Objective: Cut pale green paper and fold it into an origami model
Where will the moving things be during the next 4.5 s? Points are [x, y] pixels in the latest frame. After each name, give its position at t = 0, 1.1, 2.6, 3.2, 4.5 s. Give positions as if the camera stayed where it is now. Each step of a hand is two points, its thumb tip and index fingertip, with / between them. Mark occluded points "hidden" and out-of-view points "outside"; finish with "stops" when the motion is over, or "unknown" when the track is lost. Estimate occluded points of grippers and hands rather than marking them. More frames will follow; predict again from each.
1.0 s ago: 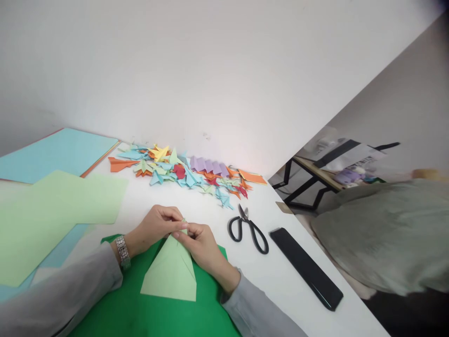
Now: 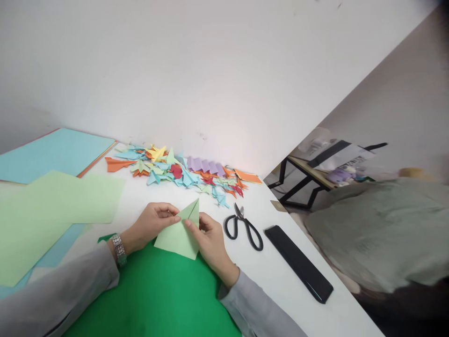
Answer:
folded pale green paper: [180, 234] [173, 263] [176, 284] [181, 257] [188, 279]
left hand: [184, 220]/[181, 218] [181, 206]/[174, 223] [187, 230]/[167, 235] [179, 206]/[164, 218] [186, 222]/[165, 229]
right hand: [188, 218]/[188, 223] [168, 239]/[175, 250] [169, 237]/[181, 250] [184, 228]/[191, 245] [172, 242]/[192, 249]

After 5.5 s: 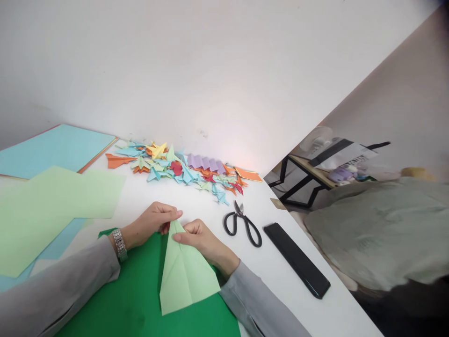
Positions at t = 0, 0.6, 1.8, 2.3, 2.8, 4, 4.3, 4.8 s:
folded pale green paper: [184, 271] [180, 238] [175, 213] [175, 208] stops
left hand: [185, 212]/[168, 227] [184, 221]/[171, 225] [162, 214]/[162, 220] [167, 215]/[166, 219] [168, 211]/[166, 216] [168, 210]/[162, 218] [167, 211]/[168, 207] [167, 210]/[173, 206]
right hand: [173, 237]/[183, 247] [191, 211]/[192, 224] [184, 227]/[175, 221] [181, 217]/[181, 219] [180, 213]/[183, 220] [179, 213]/[185, 221] [180, 214]/[184, 215] [180, 214]/[178, 206]

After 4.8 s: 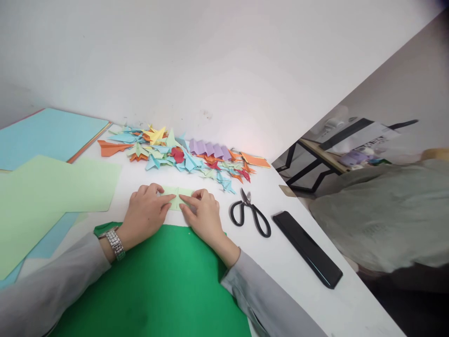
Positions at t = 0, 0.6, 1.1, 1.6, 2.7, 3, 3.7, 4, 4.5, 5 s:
left hand: [167, 201]/[174, 196] [167, 201]/[174, 196] [169, 207]/[177, 209] [180, 225]/[175, 217] [179, 224]/[173, 226] [180, 227]/[179, 219] [180, 226]/[177, 223] [179, 226]/[176, 225] [178, 226]/[176, 226] [179, 226]/[181, 215]
right hand: [182, 204]/[180, 196] [182, 204]/[180, 196] [181, 205]/[180, 196] [183, 207]/[180, 201] [180, 215]/[179, 221] [181, 216]/[181, 223] [180, 218]/[180, 222] stops

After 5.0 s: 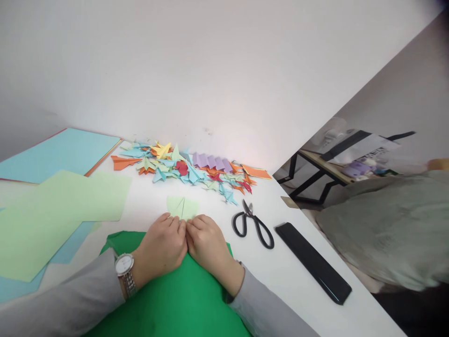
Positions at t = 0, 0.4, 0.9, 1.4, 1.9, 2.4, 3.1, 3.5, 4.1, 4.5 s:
folded pale green paper: [182, 208] [183, 208] [183, 208] [183, 208] [187, 212] [191, 216] [188, 236] [185, 240] stops
left hand: [185, 236]/[186, 225] [183, 230]/[182, 231] [177, 224]/[178, 228] [178, 225]/[180, 225] [184, 225]/[189, 224] [181, 214]/[186, 217] [188, 219]/[188, 223] stops
right hand: [186, 230]/[186, 234] [186, 228]/[185, 232] [187, 226]/[181, 223] [189, 224]/[183, 225] [195, 223]/[187, 223] [194, 221]/[192, 212] [198, 212]/[194, 223] [189, 217]/[196, 228] [189, 217]/[197, 228] [192, 215]/[201, 229]

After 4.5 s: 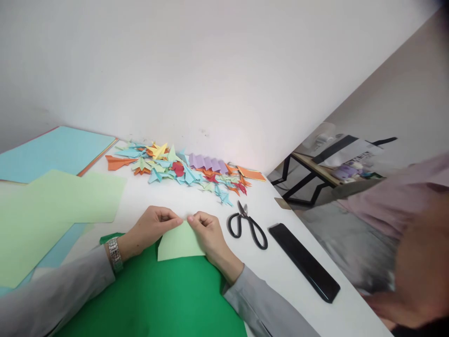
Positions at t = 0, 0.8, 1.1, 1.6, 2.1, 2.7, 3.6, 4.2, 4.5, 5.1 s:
folded pale green paper: [181, 242] [183, 242] [180, 245] [182, 239] [181, 238] [183, 236] [182, 236] [181, 240] [180, 244] [180, 251]
left hand: [183, 220]/[180, 228] [184, 217]/[172, 228] [183, 216]/[168, 227] [183, 214]/[166, 226] [183, 213]/[166, 225] [183, 221]/[167, 229] [184, 219]/[176, 228] [184, 221]/[178, 230] stops
right hand: [187, 216]/[196, 230] [191, 213]/[201, 230] [190, 216]/[200, 233] [192, 213]/[200, 230] [190, 214]/[199, 230] [191, 213]/[198, 228] [189, 218]/[189, 224] [185, 219]/[184, 227] [183, 221]/[188, 232] [182, 222]/[184, 233]

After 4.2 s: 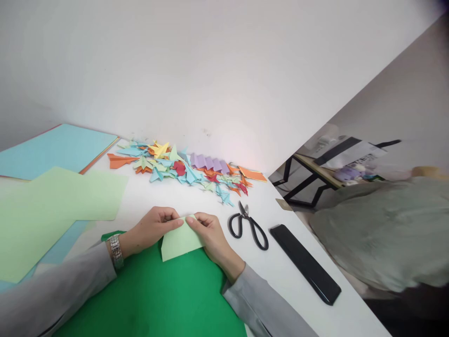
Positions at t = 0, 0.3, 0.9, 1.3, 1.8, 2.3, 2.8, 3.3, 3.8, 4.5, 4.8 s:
folded pale green paper: [182, 240] [181, 244] [181, 250] [177, 254] [171, 260] [167, 258] [174, 261] [181, 254] [183, 262] [186, 259] [186, 258]
left hand: [186, 220]/[179, 230] [185, 223]/[176, 233] [184, 226]/[179, 232] [183, 229]/[178, 235] [181, 236]/[175, 241] [180, 233]/[173, 238] [179, 234]/[177, 240] [179, 228]/[173, 234] [180, 235]/[173, 241] [176, 235]/[173, 240] [177, 234]/[175, 238]
right hand: [186, 218]/[186, 227] [185, 220]/[189, 232] [183, 221]/[186, 232] [182, 229]/[186, 236] [189, 238]/[187, 241] [191, 237]/[191, 242] [182, 234]/[191, 242] [184, 230]/[189, 237] [180, 236]/[184, 241] [183, 235]/[187, 240] [185, 234]/[189, 238]

